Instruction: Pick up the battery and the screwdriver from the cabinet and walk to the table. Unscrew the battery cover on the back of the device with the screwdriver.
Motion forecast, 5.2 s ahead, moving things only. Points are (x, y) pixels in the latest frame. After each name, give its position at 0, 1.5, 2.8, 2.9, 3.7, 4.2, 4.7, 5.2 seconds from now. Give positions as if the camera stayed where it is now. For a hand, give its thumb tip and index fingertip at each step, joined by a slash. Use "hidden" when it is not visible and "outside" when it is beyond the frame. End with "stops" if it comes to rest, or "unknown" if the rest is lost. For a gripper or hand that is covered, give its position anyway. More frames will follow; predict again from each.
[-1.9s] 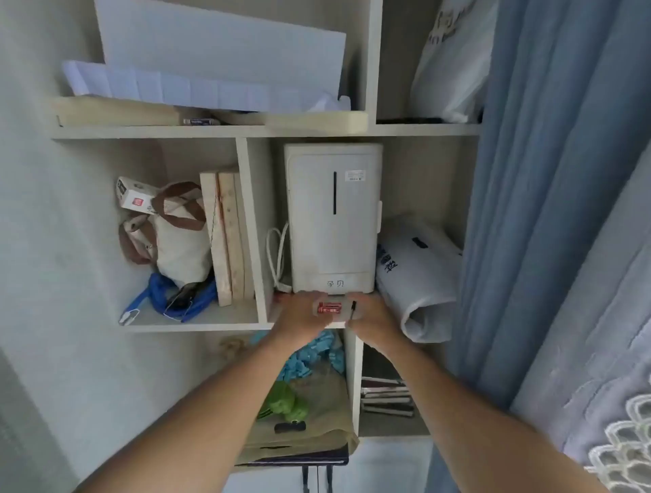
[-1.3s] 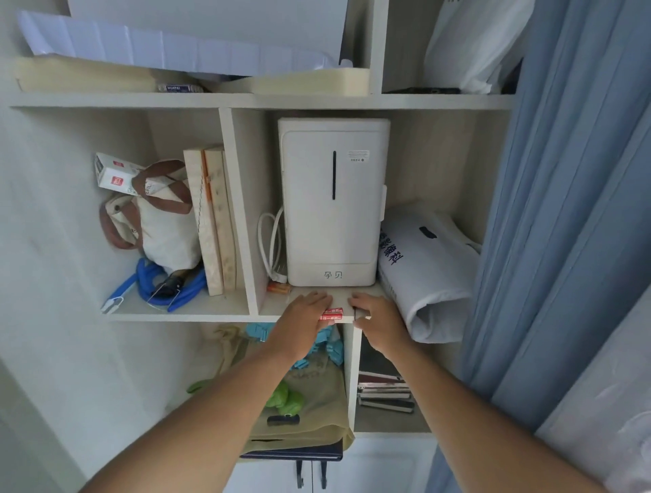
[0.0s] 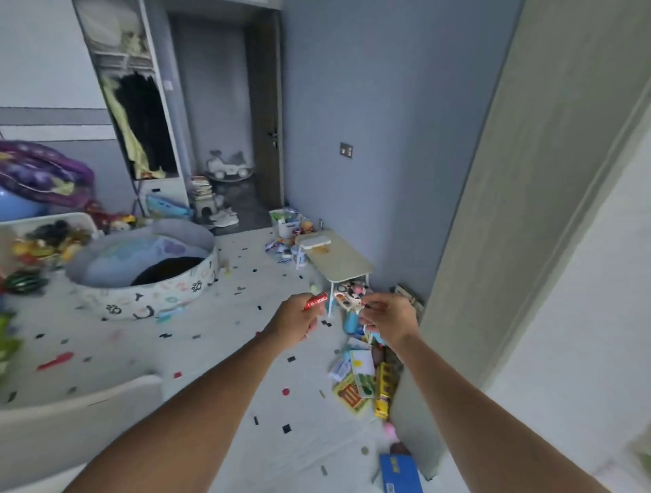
red AA battery: (316, 299) (266, 195) (306, 229) (308, 234) (311, 235) (310, 232) stops
red AA battery: (317, 303) (266, 196) (305, 228) (307, 234) (310, 235) (309, 231) stops
small black-handled screwdriver: (354, 302) (279, 199) (315, 223) (316, 227) (322, 232) stops
left hand: (319, 307)/(321, 318) (266, 201)/(266, 204) (305, 234)/(305, 234) (305, 239)/(307, 238) (308, 240)/(311, 239) (310, 238)/(312, 239) (310, 240)/(313, 239) (314, 234)/(319, 234)
right hand: (364, 318)/(359, 307) (280, 203)/(281, 203) (313, 226)/(315, 225) (314, 229)/(316, 228) (321, 234)/(322, 233) stops

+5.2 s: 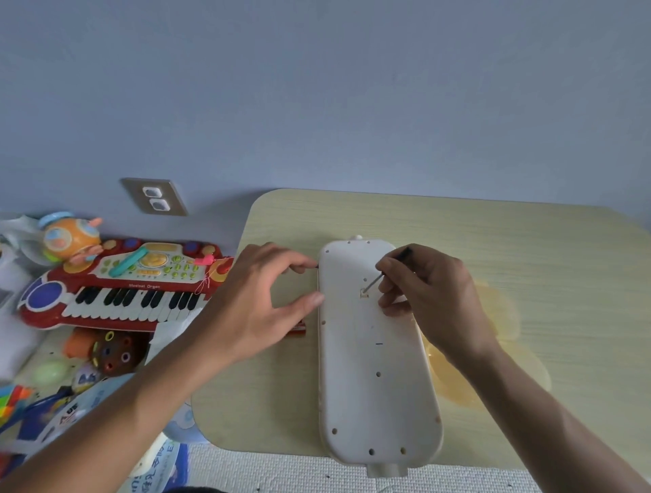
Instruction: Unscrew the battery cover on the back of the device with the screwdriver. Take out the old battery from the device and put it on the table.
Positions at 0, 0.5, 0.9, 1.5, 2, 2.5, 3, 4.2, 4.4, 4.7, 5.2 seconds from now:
small black-handled screwdriver: (386, 272) (367, 275) (368, 277) (367, 279) (366, 278) (389, 262) (390, 276) (544, 310) (536, 324) (532, 321) (537, 324)
white battery cover: (369, 322) (369, 322) (369, 322) (369, 322) (369, 322) (369, 322) (377, 311) (265, 393) (271, 394) (274, 393) (291, 400)
left hand: (319, 296)/(316, 264) (389, 248)/(390, 241) (384, 254)/(387, 248) (383, 252)/(392, 244) (387, 252)/(384, 244) (369, 305)/(364, 290) (376, 311)/(361, 297) (282, 372)/(272, 349) (282, 376)/(273, 358) (284, 378)/(274, 358) (337, 326)/(344, 304)
right hand: (388, 263)/(384, 278) (360, 263)/(366, 273) (362, 268)/(360, 264) (369, 268)/(361, 265) (360, 271)/(364, 264) (385, 260)/(381, 263) (386, 273)/(380, 279) (533, 310)/(528, 301) (524, 322)/(530, 311) (522, 319)/(528, 309) (421, 320)/(420, 285)

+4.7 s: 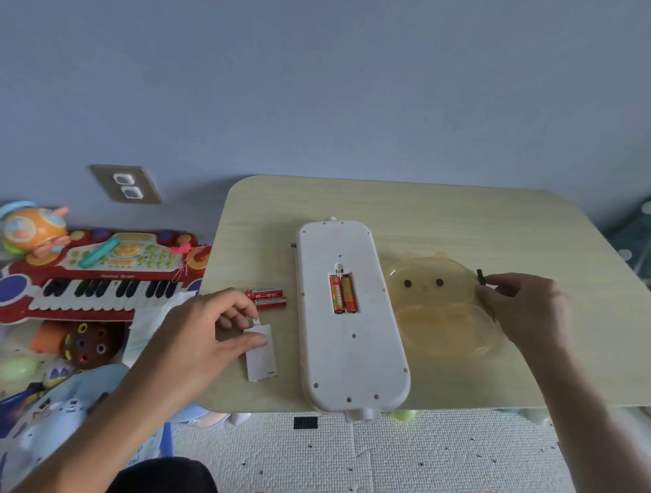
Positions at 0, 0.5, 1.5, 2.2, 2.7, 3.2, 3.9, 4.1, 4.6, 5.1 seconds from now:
small black-handled screwdriver: (485, 288) (488, 290) (496, 296) stops
orange AA battery: (337, 293) (337, 293) (340, 292) (359, 277) (444, 336) (457, 300) (457, 300) (457, 300) hidden hidden
orange AA battery: (349, 293) (349, 293) (358, 292) (382, 262) (457, 337) (471, 302) (471, 302) (471, 302) hidden hidden
translucent yellow bear-face case: (441, 307) (441, 307) (441, 307) (441, 307) (441, 307) (441, 307) (447, 285) (445, 280) (443, 279) (438, 280)
left hand: (268, 346)/(258, 327) (316, 294)/(321, 276) (321, 289)/(339, 269) (357, 261)/(356, 252) (449, 321)/(431, 310) (442, 341)/(430, 285) (434, 332)/(439, 225) (427, 313)/(450, 252) (441, 288)/(441, 258) (437, 295)/(430, 252)
right hand: (477, 286)/(483, 278) (390, 286)/(388, 255) (362, 288)/(343, 290) (388, 263)/(382, 257) (439, 323)/(442, 315) (447, 342)/(445, 311) (453, 339)/(483, 245) (456, 321)/(486, 256) (470, 284)/(471, 259) (460, 291)/(467, 261)

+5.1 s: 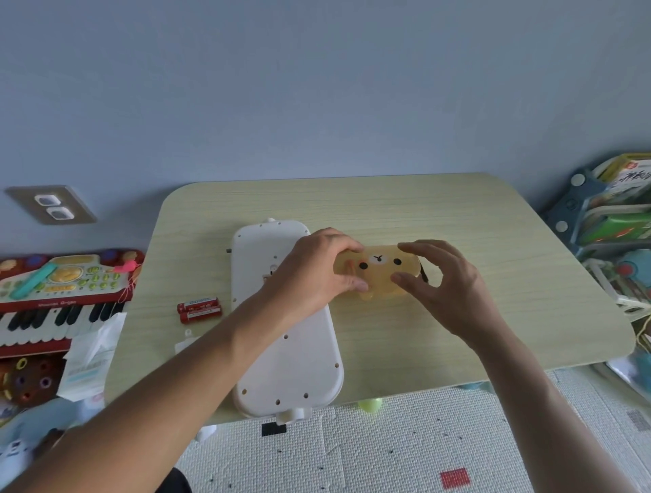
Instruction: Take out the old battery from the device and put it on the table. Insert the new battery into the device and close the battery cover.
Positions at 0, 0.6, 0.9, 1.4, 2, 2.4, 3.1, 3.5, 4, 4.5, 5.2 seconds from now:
red AA battery: (197, 305) (197, 305) (176, 303) (173, 262) (259, 299) (260, 298) (255, 301) (253, 299) (246, 303) stops
red AA battery: (200, 314) (200, 314) (193, 318) (189, 274) (276, 278) (277, 293) (269, 299) (265, 296) (260, 301) stops
white battery cover: (185, 345) (185, 345) (185, 345) (185, 345) (185, 345) (185, 345) (185, 345) (185, 345) (185, 345) (182, 368) (266, 282)
left hand: (370, 286)/(363, 244) (195, 298)/(201, 284) (179, 306)/(197, 294) (188, 267)/(193, 258) (268, 276)/(281, 268) (274, 288)/(271, 276) (273, 294)/(272, 276) (270, 297)/(270, 280) (270, 294)/(264, 253) (212, 356)/(208, 303) (290, 292)/(267, 254)
right hand: (394, 279)/(400, 249) (205, 306)/(203, 291) (184, 314)/(181, 304) (203, 278)/(202, 271) (290, 283)/(285, 271) (291, 297)/(285, 285) (292, 309)/(284, 295) (284, 306)/(280, 298) (277, 306)/(277, 253) (284, 340)/(276, 256) (289, 345)/(291, 251)

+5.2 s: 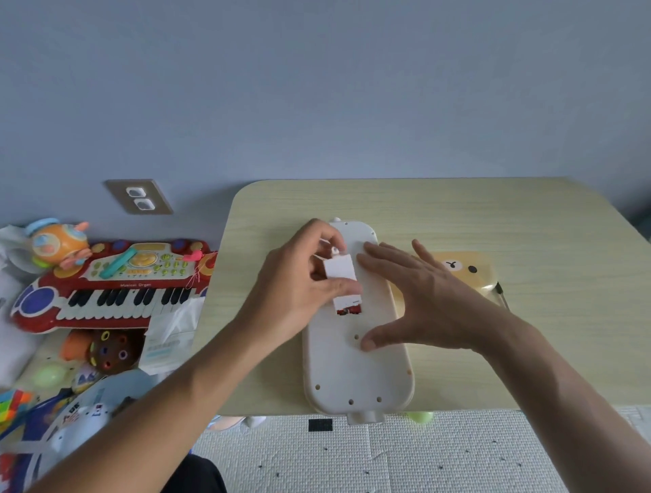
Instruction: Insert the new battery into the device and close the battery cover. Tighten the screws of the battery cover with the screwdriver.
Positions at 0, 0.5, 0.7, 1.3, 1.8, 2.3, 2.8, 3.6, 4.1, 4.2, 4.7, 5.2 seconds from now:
small black-handled screwdriver: (501, 294) (501, 294) (501, 294) (501, 294) (501, 294) (499, 278) (413, 213) (340, 238) (339, 252) (339, 254) (340, 254) (341, 245)
white battery cover: (343, 281) (349, 289) stops
left hand: (362, 292)/(341, 253) (366, 301)/(362, 266) (366, 302)/(361, 265) (357, 311)/(349, 283) (366, 323)/(339, 241) (366, 324)/(338, 244) (367, 325)/(336, 242) (368, 323)/(338, 242) (353, 227)/(352, 221) (352, 229)/(356, 218) (362, 231)/(349, 220) (347, 228)/(349, 219)
right hand: (360, 346)/(359, 251) (360, 346)/(355, 252) (361, 347)/(356, 253) (363, 347)/(359, 250) (503, 238)/(494, 228) (500, 283)/(498, 283) (417, 209)/(412, 199) (348, 236)/(342, 232) (338, 244)/(332, 242) (338, 244)/(332, 248) (330, 248)/(351, 259) (337, 242)/(332, 241)

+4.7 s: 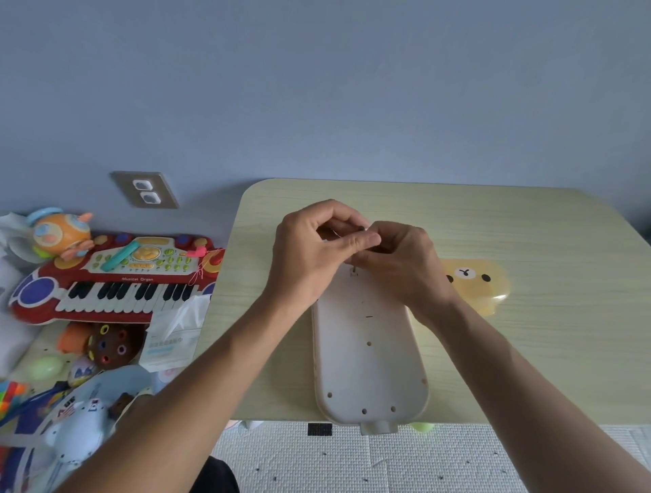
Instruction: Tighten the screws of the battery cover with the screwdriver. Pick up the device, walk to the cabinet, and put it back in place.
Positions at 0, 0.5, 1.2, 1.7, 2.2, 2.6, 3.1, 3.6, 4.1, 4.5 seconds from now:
small black-handled screwdriver: (355, 258) (356, 248) (544, 279) (540, 266) outside hidden hidden hidden hidden hidden
translucent yellow bear-face case: (471, 283) (471, 283) (471, 283) (490, 264) outside hidden hidden hidden hidden hidden
left hand: (378, 236)/(365, 223) (362, 232)/(365, 223) (466, 317)/(432, 240) (462, 295)/(442, 245) outside unknown
right hand: (344, 251)/(364, 263) (351, 245)/(346, 243) (502, 280)/(513, 257) (489, 281)/(500, 252) outside unknown

